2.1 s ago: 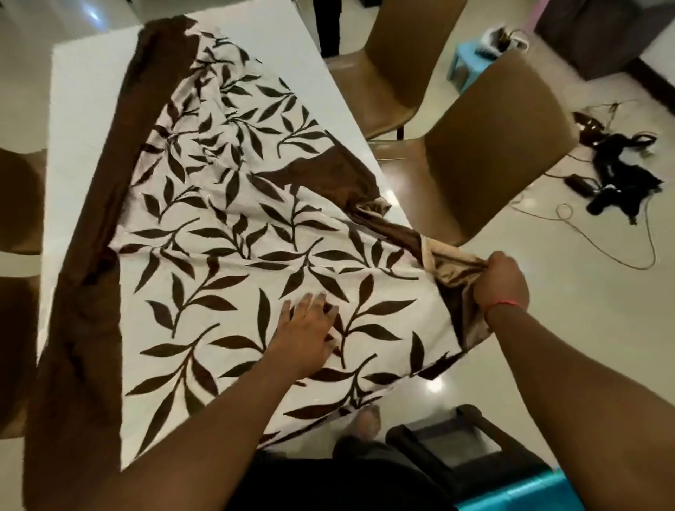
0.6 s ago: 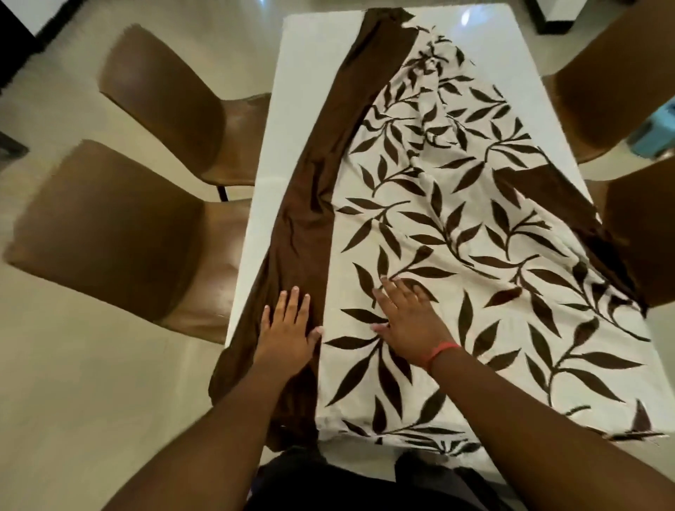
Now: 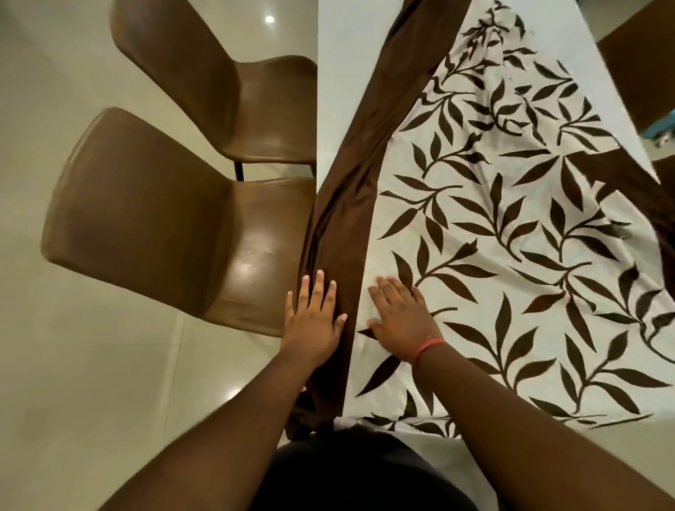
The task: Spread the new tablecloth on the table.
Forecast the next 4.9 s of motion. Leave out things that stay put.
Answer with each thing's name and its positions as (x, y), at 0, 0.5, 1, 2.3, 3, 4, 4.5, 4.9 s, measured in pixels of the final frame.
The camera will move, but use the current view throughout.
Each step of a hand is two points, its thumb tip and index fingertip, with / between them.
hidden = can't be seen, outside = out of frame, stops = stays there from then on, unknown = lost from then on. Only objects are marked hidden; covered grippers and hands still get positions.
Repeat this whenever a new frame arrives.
brown and white leaf-print tablecloth: (496, 211) (496, 211) (496, 211) (496, 211) (496, 211) outside outside outside
left hand: (343, 312)/(330, 280) (220, 272)/(208, 239) outside outside outside outside outside outside
right hand: (370, 316)/(372, 283) (247, 261)/(253, 228) outside outside outside outside outside outside

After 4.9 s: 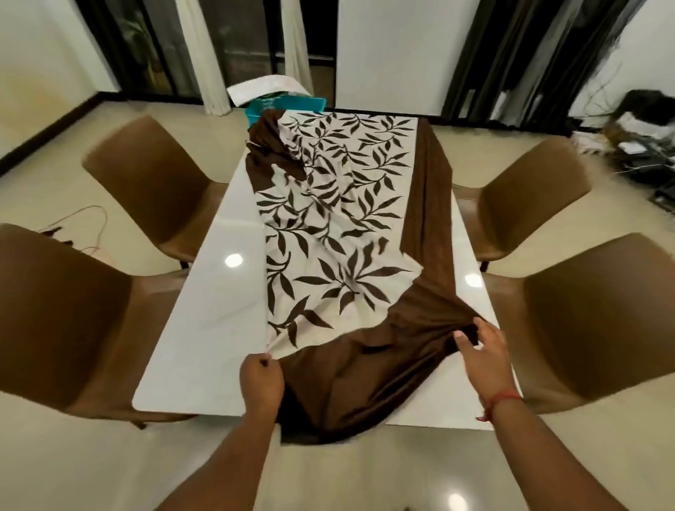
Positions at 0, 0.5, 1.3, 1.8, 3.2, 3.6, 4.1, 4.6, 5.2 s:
brown and white leaf-print tablecloth: (348, 232) (369, 242) (315, 242) (308, 250) (388, 265) (354, 237) (329, 220) (340, 217) (304, 217)
left hand: (267, 362)/(272, 361) (237, 390)/(237, 381) (150, 410)/(146, 405) (209, 413)/(215, 382) (339, 430)/(329, 400) (230, 354)/(222, 335) (214, 290)/(217, 291) (216, 270)/(229, 274) (107, 367)/(129, 359)
right hand: (458, 332)/(472, 319) (436, 348)/(440, 332) (380, 368)/(402, 364) (361, 417)/(366, 413) (500, 421)/(506, 401) (344, 370)/(349, 354) (289, 352)/(285, 352) (337, 337)/(336, 336) (239, 341)/(235, 344)

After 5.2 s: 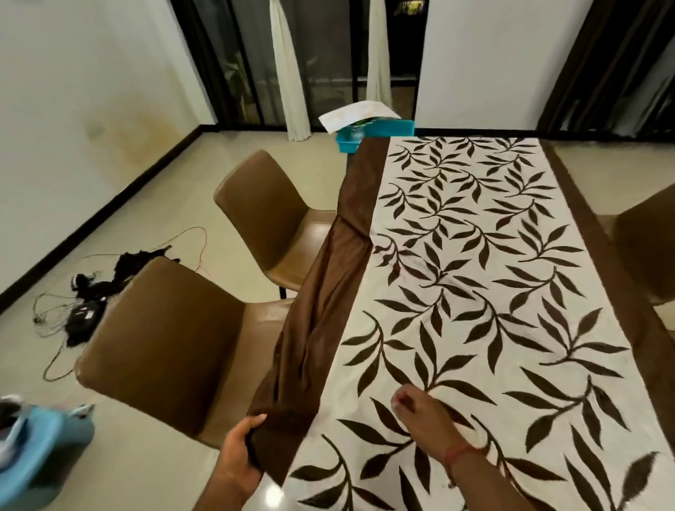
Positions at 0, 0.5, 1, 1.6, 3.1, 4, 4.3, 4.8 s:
brown and white leaf-print tablecloth: (469, 269) (442, 288) (445, 292) (442, 296) (454, 292) (458, 285) (464, 278) (467, 276)
left hand: (272, 423)/(290, 416) (238, 461)/(243, 478) (225, 490)/(218, 496) (248, 484)/(262, 481) (307, 451)/(306, 422) (453, 450)/(419, 405) (449, 450)/(416, 404) (422, 448)/(394, 400)
right hand: (395, 405)/(394, 410) (329, 459)/(331, 443) (333, 482)/(343, 453) (338, 488)/(345, 450) (399, 482)/(410, 441) outside (666, 487)/outside (629, 474)/(655, 448)

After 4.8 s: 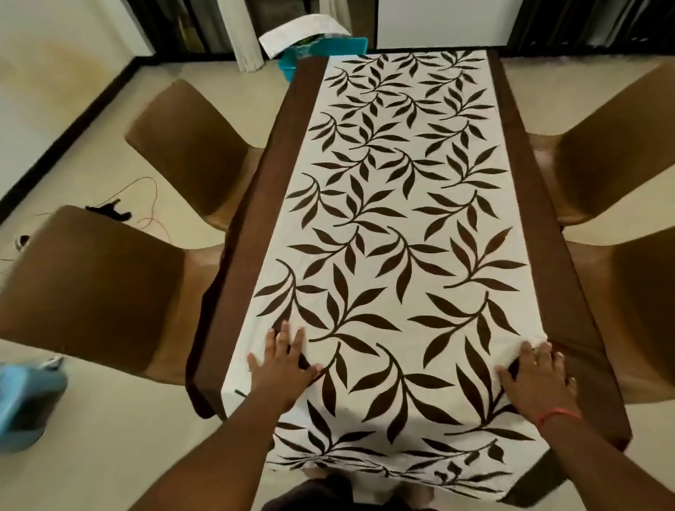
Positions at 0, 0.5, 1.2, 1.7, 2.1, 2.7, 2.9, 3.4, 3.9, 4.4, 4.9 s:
brown and white leaf-print tablecloth: (395, 205) (392, 210) (327, 95) stops
left hand: (322, 362)/(301, 325) (324, 361)/(304, 324) (340, 381)/(325, 345) (228, 361)/(213, 316) outside outside outside outside (106, 68)/(116, 60) (214, 32)/(227, 19) (277, 58)/(291, 57)
right hand: (500, 365)/(528, 343) (499, 366)/(524, 341) (508, 381)/(528, 350) (340, 342)/(370, 303) (73, 358)/(98, 309) outside outside (5, 158)/(55, 153) (103, 53)/(124, 45) (223, 40)/(242, 42) (274, 58)/(284, 67)

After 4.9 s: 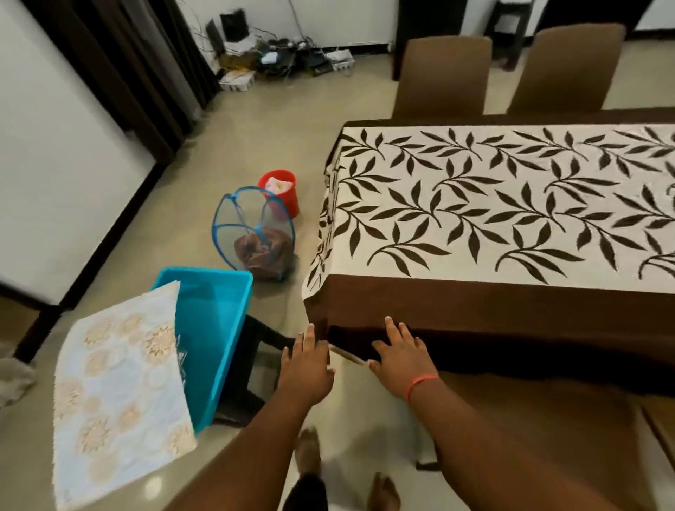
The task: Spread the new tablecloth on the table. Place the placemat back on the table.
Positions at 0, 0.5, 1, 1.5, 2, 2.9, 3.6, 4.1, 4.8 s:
brown and white leaf-print tablecloth: (517, 216) (514, 207) (517, 212) (524, 216) (519, 219) (482, 230) (590, 203) stops
stack of white floral placemats: (118, 390) (118, 390) (118, 390) (118, 390) (118, 390) (118, 390) (118, 390) (141, 378) (154, 390)
left hand: (333, 366)/(328, 339) (339, 340)/(341, 340) (337, 363)/(334, 361) (330, 372)/(328, 363) (328, 369)/(321, 361) (311, 403)/(317, 394) (223, 395)/(218, 378) (48, 419)/(28, 415) (57, 399)/(58, 406)
right hand: (369, 359)/(374, 345) (362, 336)/(363, 336) (359, 352)/(369, 333) (364, 361)/(376, 339) (369, 370)/(377, 352) (349, 402)/(355, 389) (270, 386)/(273, 358) (167, 385)/(192, 368) (164, 399)/(170, 396)

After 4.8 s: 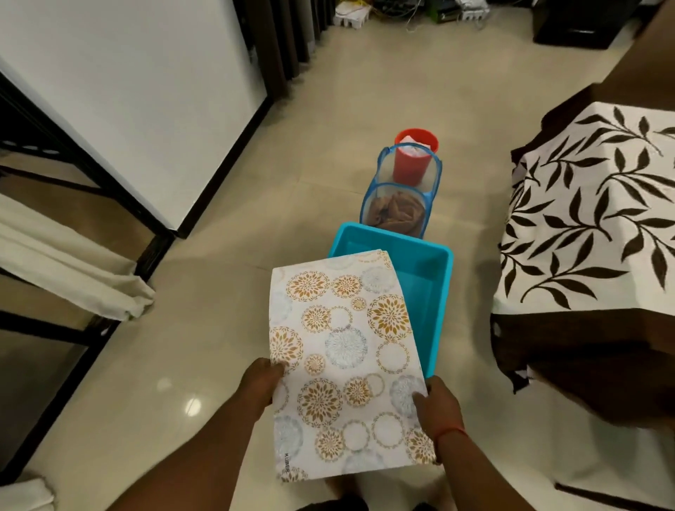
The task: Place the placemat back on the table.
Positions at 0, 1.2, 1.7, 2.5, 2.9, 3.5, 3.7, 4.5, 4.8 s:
stack of white floral placemats: (346, 363) outside outside outside outside outside outside outside outside
left hand: (283, 362)/(282, 370) outside outside outside outside outside outside outside outside
right hand: (417, 392)/(419, 389) outside outside outside outside outside outside outside outside

